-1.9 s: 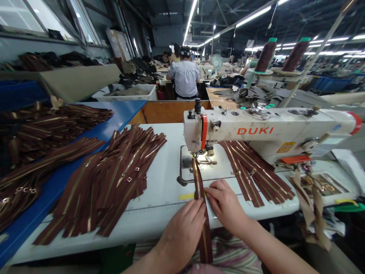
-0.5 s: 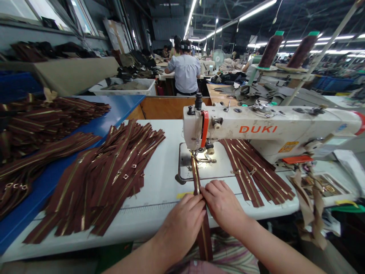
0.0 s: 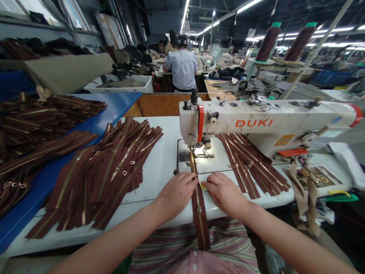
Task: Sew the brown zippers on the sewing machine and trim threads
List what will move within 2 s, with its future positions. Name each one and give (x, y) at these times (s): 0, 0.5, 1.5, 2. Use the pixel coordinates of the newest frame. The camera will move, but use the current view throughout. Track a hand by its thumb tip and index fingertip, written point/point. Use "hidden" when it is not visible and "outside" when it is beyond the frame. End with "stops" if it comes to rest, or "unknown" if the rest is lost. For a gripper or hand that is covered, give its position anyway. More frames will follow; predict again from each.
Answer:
left hand: (193, 187)/(199, 182) (193, 187)/(199, 183) (193, 187)/(199, 182) (192, 177)/(197, 173)
right hand: (207, 189)/(202, 188) (205, 190)/(201, 190) (205, 188)/(200, 188) (202, 177)/(199, 178)

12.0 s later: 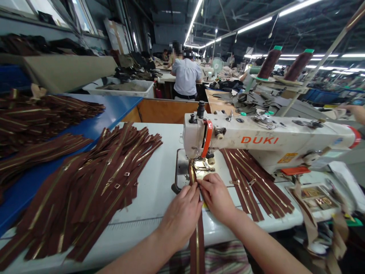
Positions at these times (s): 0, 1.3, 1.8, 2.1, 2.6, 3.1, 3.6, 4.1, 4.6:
brown zipper with gold teeth: (197, 213) (196, 214) (195, 210) (195, 209) (195, 209) (195, 209) (194, 202) (191, 189) (190, 188)
left hand: (201, 200)/(202, 193) (193, 185)/(196, 184) (192, 184)/(197, 183) (192, 184)/(197, 182) (192, 184)/(197, 182) (192, 185)/(197, 182) (192, 179)/(196, 179) (191, 177)/(194, 176) (193, 177)/(196, 176)
right hand: (201, 186)/(196, 188) (201, 191)/(196, 187) (201, 190)/(196, 186) (200, 190)/(196, 186) (201, 190)/(197, 187) (200, 191)/(198, 189) (200, 184)/(198, 183) (198, 177)/(196, 176) (199, 177)/(196, 176)

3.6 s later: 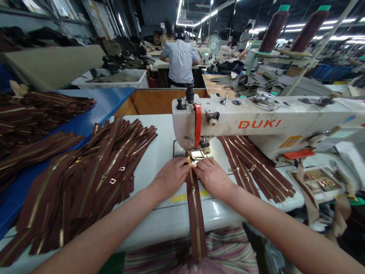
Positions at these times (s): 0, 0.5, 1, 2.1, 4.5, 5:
brown zipper with gold teeth: (193, 192) (189, 179) (188, 179) (141, 201) (107, 183) hidden
brown zipper with gold teeth: (233, 168) (233, 168) (233, 168) (233, 168) (238, 168) (225, 191)
left hand: (188, 170)/(192, 169) (187, 168)/(191, 166) (189, 168)/(192, 166) (114, 217)/(118, 214) (131, 186)/(134, 170) (232, 194)/(227, 203)
right hand: (197, 174)/(195, 173) (195, 168)/(193, 166) (196, 168)/(193, 166) (177, 191)/(176, 193) (248, 181)/(238, 177) (231, 216)/(230, 207)

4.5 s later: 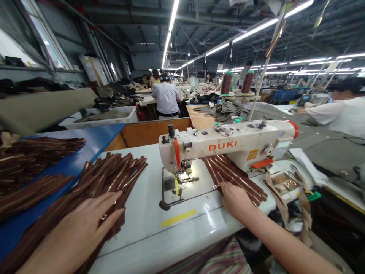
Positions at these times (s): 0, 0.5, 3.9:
brown zipper with gold teeth: (219, 183) (204, 202) (145, 185)
left hand: (126, 215)/(128, 200) (211, 204)/(210, 215) (227, 178)/(228, 179)
right hand: (229, 193)/(222, 191) (211, 223)/(214, 219) (246, 191)/(244, 203)

